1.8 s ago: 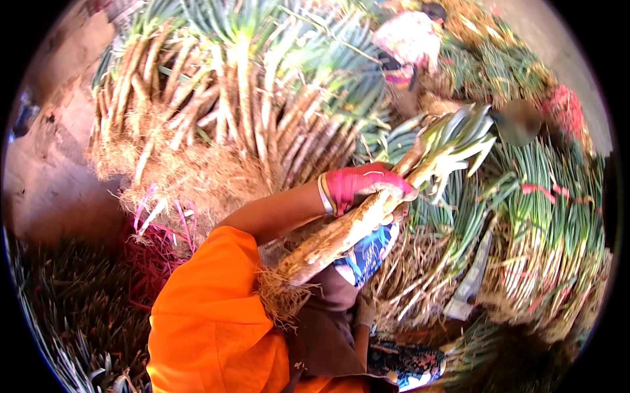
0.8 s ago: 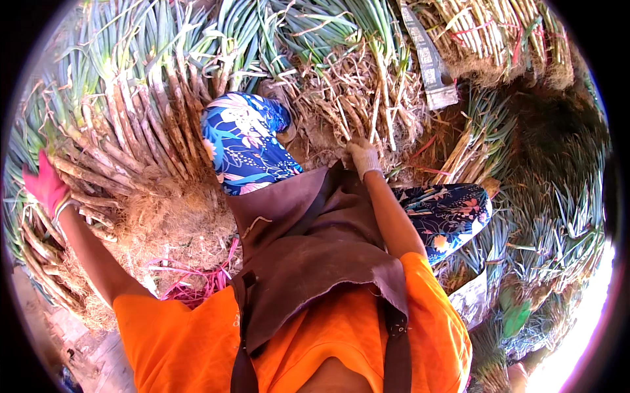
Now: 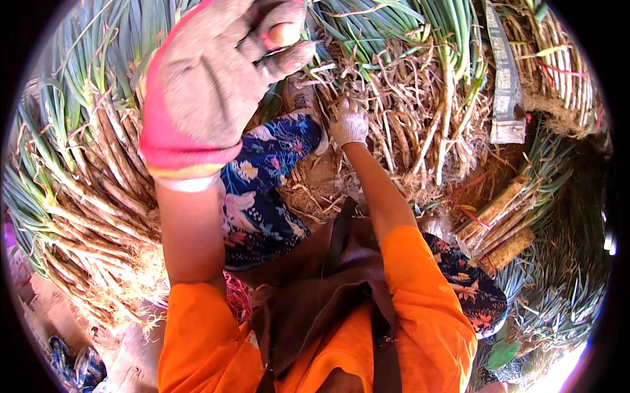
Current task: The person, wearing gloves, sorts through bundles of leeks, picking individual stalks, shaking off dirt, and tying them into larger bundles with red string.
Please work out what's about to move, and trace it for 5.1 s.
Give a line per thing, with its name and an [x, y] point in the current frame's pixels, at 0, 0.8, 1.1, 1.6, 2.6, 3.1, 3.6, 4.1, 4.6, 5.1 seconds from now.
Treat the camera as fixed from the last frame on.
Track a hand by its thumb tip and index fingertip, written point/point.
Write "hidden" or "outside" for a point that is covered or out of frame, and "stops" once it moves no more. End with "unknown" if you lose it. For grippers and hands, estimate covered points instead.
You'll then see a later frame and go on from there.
bunch of leeks: hidden hidden hidden [372, 100] [363, 108] [353, 99] [338, 85] [364, 108] [369, 101] [369, 101]
left hand: outside outside outside outside [389, 132]/[392, 120] [364, 111]/[364, 114] [354, 76]/[362, 71] [378, 117]/[391, 118] [377, 102]/[389, 116] [382, 112]/[390, 115]
right hand: [338, 117]/[346, 102] [362, 145]/[363, 141] [331, 133]/[339, 124] [373, 145]/[379, 137] [402, 124]/[407, 120] [378, 140]/[381, 135] [380, 141]/[386, 133] [407, 126]/[409, 121] stops

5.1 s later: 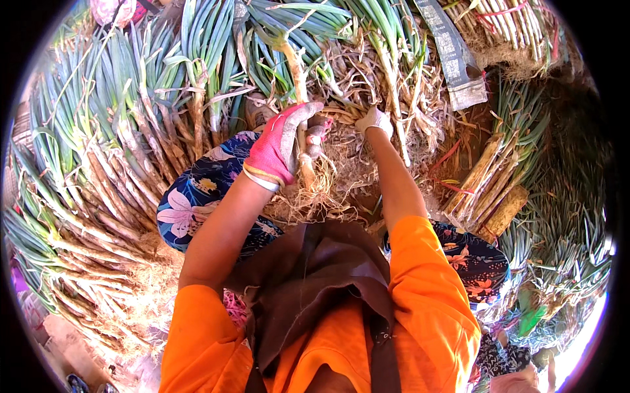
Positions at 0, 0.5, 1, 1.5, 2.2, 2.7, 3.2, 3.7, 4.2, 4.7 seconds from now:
bunch of leeks: [300, 98] [302, 107] [319, 112] [327, 113] [325, 116] [320, 108] [319, 113] [297, 99] [339, 120] [343, 120]
handful of leeks: hidden hidden hidden [396, 83] [397, 85] [403, 78] [389, 81] [409, 85] [374, 127] [359, 131]
left hand: [311, 104]/[324, 106] [311, 113]/[324, 114] [320, 116]/[339, 119] [325, 147]/[333, 133] [318, 130]/[337, 125] [316, 132]/[347, 132] [322, 136]/[342, 135] [295, 119]/[337, 106] [351, 144]/[345, 135] [332, 134]/[350, 121]
right hand: [363, 120]/[370, 115] [354, 124]/[359, 120] [329, 115]/[330, 109] [334, 112]/[335, 107] [397, 125]/[408, 126] [411, 106]/[418, 102] [393, 121]/[400, 114] [410, 122]/[403, 109] [362, 162]/[362, 160] [345, 133]/[366, 113]

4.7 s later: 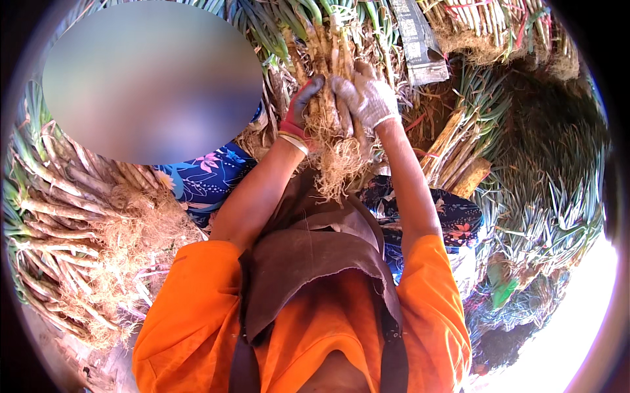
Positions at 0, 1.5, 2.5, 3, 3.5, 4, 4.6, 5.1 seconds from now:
bunch of leeks: [328, 74] [326, 77] [357, 82] [513, 155] [464, 148] [463, 141] stops
thick leek with roots: hidden hidden hidden hidden hidden [396, 36] [361, 4] outside
left hand: [318, 83]/[333, 76] [371, 165]/[371, 150] [330, 38]/[377, 44] [533, 144]/[529, 135] [377, 47]/[374, 55] outside outside [291, 14]/[296, 17]
right hand: [331, 82]/[346, 73] [332, 141]/[360, 91] [373, 207]/[411, 152] [500, 158]/[523, 161] [440, 161]/[454, 171] [404, 88]/[402, 85] [340, 52]/[345, 47] [322, 51]/[330, 48]

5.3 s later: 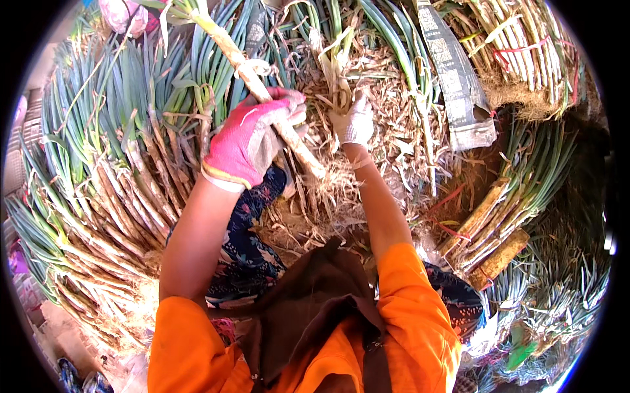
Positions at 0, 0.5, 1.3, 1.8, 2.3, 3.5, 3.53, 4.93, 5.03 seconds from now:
thick leek with roots: [258, 88] [270, 88] [342, 86] [367, 139] [365, 201] [550, 258] [547, 248] hidden hidden
thin leek: [340, 74] [352, 83] [393, 85] [395, 96] [395, 96] hidden hidden hidden hidden
clump of leek leaves and scraps: hidden hidden hidden hidden hidden hidden hidden [330, 102] [366, 83]
left hand: [282, 101]/[294, 96] [279, 97]/[294, 96] [282, 92]/[305, 87] [325, 97]/[343, 97] [358, 134]/[375, 135] [585, 200]/[575, 175] [546, 166]/[539, 151] [378, 141]/[374, 136] [410, 131]/[408, 123]
right hand: [334, 112]/[364, 94] [373, 114]/[369, 109] [367, 122]/[372, 112] [413, 127]/[418, 127] [399, 174]/[400, 177] [515, 253]/[531, 252] [505, 250]/[520, 249] [375, 150]/[377, 147] [393, 138]/[399, 133]

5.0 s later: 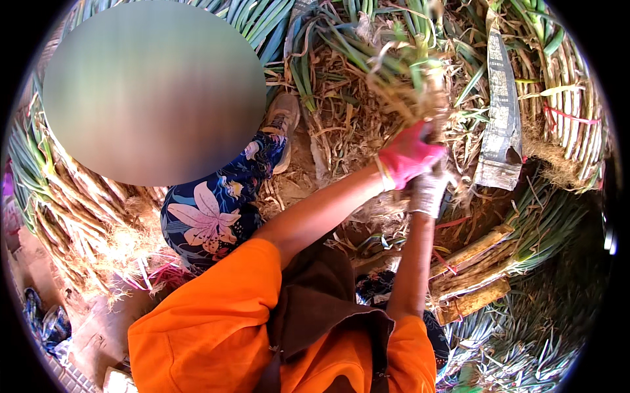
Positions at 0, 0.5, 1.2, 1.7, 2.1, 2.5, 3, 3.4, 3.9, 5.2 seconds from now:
clump of leek leaves and scraps: [408, 84] [402, 53] [402, 53] [402, 53] [402, 53] [402, 53] [402, 53] [402, 53] hidden hidden
grey woven sack wrap: [502, 123] [502, 123] [508, 109] [507, 117] [509, 96] [494, 132] stops
large tied bundle of leeks: [556, 90] [556, 90] [556, 90] [556, 90] [556, 90] [556, 90] hidden hidden [394, 83] [413, 91]
red string: hidden hidden hidden hidden hidden [558, 109] [555, 113] [565, 136] [374, 169] [376, 154]
left hand: [441, 151]/[441, 141] [300, 108]/[295, 110] [336, 111]/[336, 112] [379, 100]/[377, 105] [359, 110]/[355, 113] [468, 109]/[472, 103] [459, 106]/[461, 107] [466, 109]/[469, 110] [386, 93]/[391, 92] [381, 84]/[380, 83]
right hand: [419, 149]/[425, 146] [433, 138]/[452, 134] [437, 139]/[451, 135] [433, 147]/[440, 133] [504, 134]/[501, 134] [478, 104]/[491, 104] [572, 117]/[575, 117] [591, 125]/[586, 130] [432, 163]/[430, 169] [374, 174]/[377, 166]

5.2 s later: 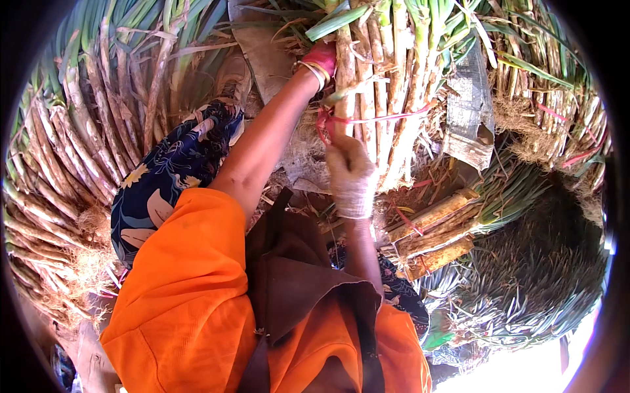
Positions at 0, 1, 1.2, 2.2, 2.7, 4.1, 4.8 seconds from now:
red string: [340, 120] [393, 123] [388, 113] [380, 110] [382, 108] [379, 108] [384, 115]
left hand: [345, 43]/[343, 41] [349, 68]/[348, 69] [372, 103]/[375, 97] [363, 117]/[371, 111] [369, 115]/[371, 109] [370, 117]/[374, 113] [381, 141]/[386, 120]
right hand: [344, 148]/[346, 138] [426, 131]/[409, 138] [432, 105]/[421, 115] [366, 116]/[369, 125] [444, 178]/[430, 190] [380, 110]/[378, 116] [389, 119]/[378, 120]

